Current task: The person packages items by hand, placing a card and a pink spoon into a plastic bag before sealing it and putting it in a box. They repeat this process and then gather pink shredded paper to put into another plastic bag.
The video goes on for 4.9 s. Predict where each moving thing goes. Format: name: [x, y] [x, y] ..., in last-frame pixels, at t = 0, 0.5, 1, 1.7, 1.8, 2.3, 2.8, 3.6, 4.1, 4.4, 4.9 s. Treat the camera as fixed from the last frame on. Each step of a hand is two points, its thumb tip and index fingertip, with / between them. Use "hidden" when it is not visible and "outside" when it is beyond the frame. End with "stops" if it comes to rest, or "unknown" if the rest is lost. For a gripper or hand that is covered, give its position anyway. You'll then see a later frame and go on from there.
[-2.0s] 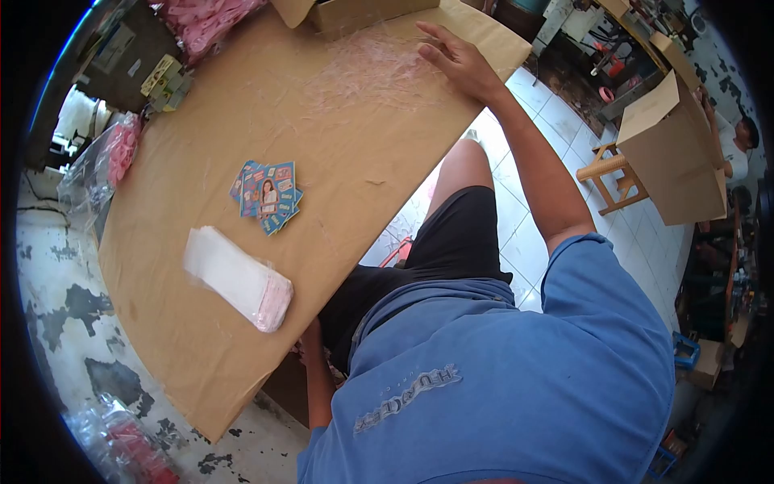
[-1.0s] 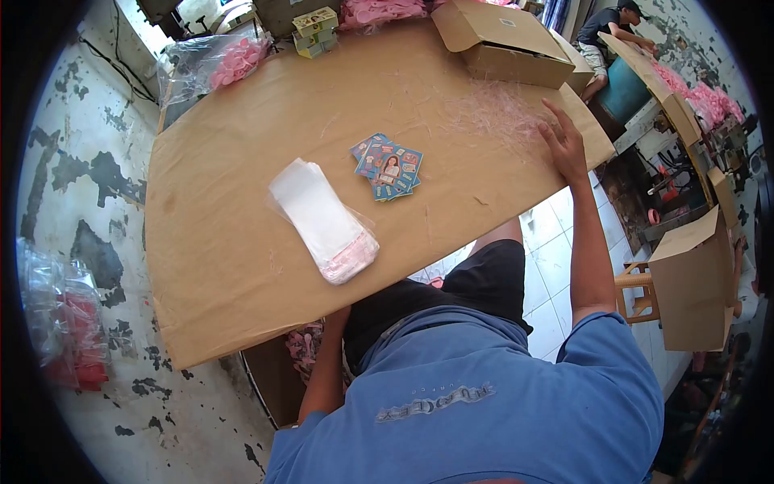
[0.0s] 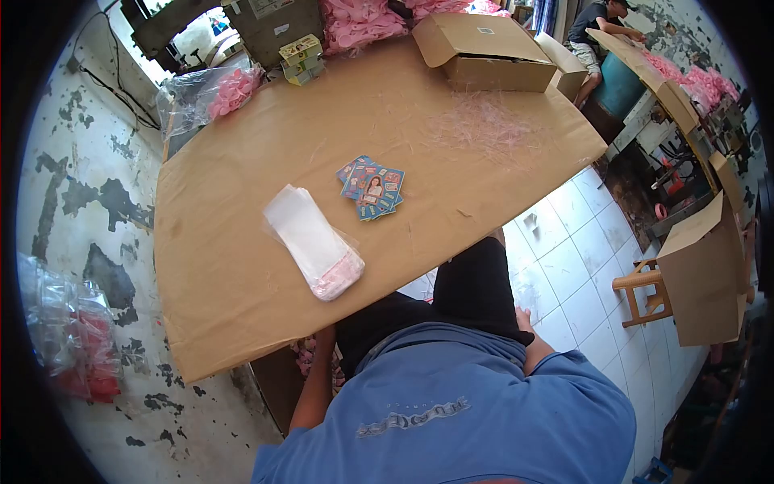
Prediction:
clear plastic bag with pink scraps: hidden [524, 301] [531, 287] [561, 248] [547, 255] [519, 263] [500, 262] [492, 265] [486, 267] stops
pile of thin pink shredded strips: [486, 125] [486, 125] [486, 125] [486, 125] [486, 125] [486, 125] [478, 125] [437, 126] stops
left hand: [332, 307]/[329, 303] [340, 349]/[344, 349] [318, 309]/[313, 305] [531, 239]/[528, 201] [531, 215]/[527, 182] [487, 258]/[485, 257] [468, 249]/[463, 244] [463, 251]/[457, 246] stops
right hand: [513, 305]/[525, 311] [506, 325]/[513, 327] [533, 304]/[532, 303] [582, 295]/[586, 290] [577, 300]/[579, 294] [592, 165]/[591, 143] [482, 105]/[485, 88] [405, 99]/[409, 80] [380, 77]/[386, 64] [373, 127]/[362, 123] [372, 79]/[382, 70]

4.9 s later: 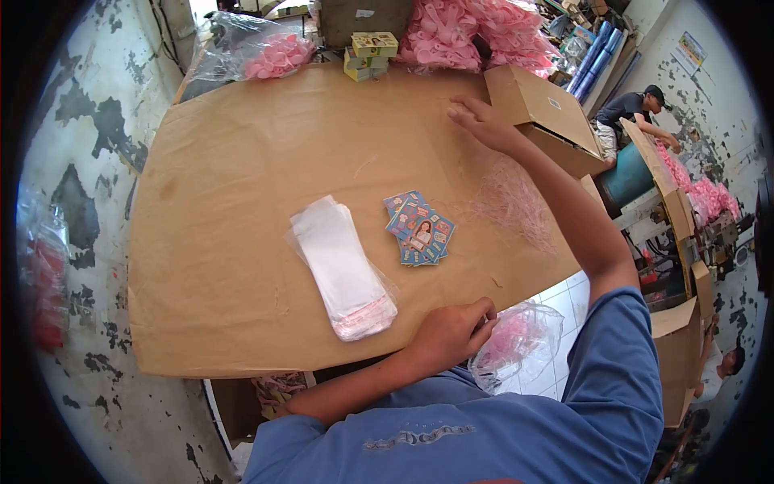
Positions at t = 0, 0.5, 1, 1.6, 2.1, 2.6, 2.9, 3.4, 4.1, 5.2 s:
clear plastic bag with pink scraps: [515, 344] [511, 345] [514, 343] [519, 346] [519, 344] [522, 345] [523, 343] [539, 336] [540, 324] [532, 311]
pile of thin pink shredded strips: [510, 203] [510, 203] [513, 210] [519, 215] [517, 216] [512, 206] [513, 211] [512, 223] [554, 251] [554, 251]
left hand: [494, 324]/[489, 317] [494, 322]/[488, 316] [493, 324]/[488, 317] [493, 322]/[488, 317] [493, 322]/[488, 318] [495, 321]/[490, 317] [495, 320]/[490, 316] [522, 319]/[516, 318] [528, 298]/[528, 303] [500, 291]/[502, 292]
right hand: [451, 114]/[456, 105] [358, 163]/[342, 143] [490, 180]/[485, 171] [454, 123]/[484, 114] [490, 167]/[504, 181] [547, 164]/[569, 155] [518, 185]/[527, 157] [527, 239]/[523, 218] [567, 310]/[566, 302] [548, 218]/[557, 197]

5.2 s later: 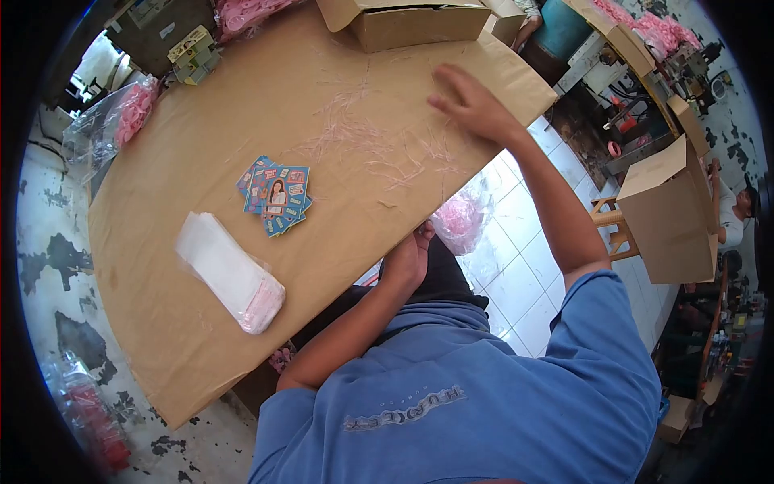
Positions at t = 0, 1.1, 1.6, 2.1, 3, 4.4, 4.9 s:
clear plastic bag with pink scraps: [462, 215] [454, 221] [455, 227] [466, 234] [456, 235] stops
pile of thin pink shredded strips: [381, 143] [371, 143] [406, 181] hidden hidden hidden hidden
left hand: [410, 208]/[415, 207] [393, 218]/[393, 214] [406, 213]/[413, 208] [436, 215]/[437, 216] [414, 219]/[419, 223] [418, 225]/[423, 227] [434, 220]/[435, 226]
right hand: [432, 99]/[440, 71] [343, 129]/[323, 119] [438, 196]/[425, 190] [482, 238]/[468, 221] [344, 213]/[325, 133] [466, 243]/[452, 233] [465, 239]/[460, 225]

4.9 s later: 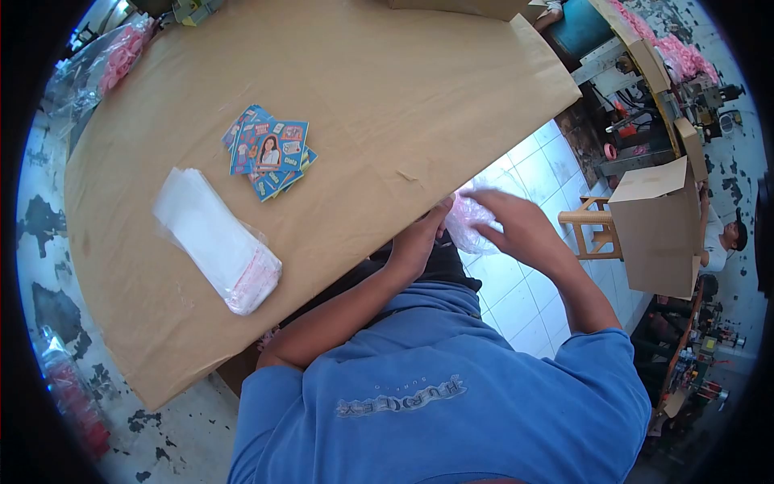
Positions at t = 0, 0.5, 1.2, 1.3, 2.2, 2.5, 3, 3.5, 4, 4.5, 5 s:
right hand: [479, 224]/[475, 208] [487, 217]/[484, 205] [496, 210]/[498, 210] [512, 194]/[511, 206] [423, 22]/outside [455, 16]/outside outside [359, 23]/[360, 7] [318, 20]/[323, 3] [450, 16]/[444, 4] [444, 17]/[435, 9]

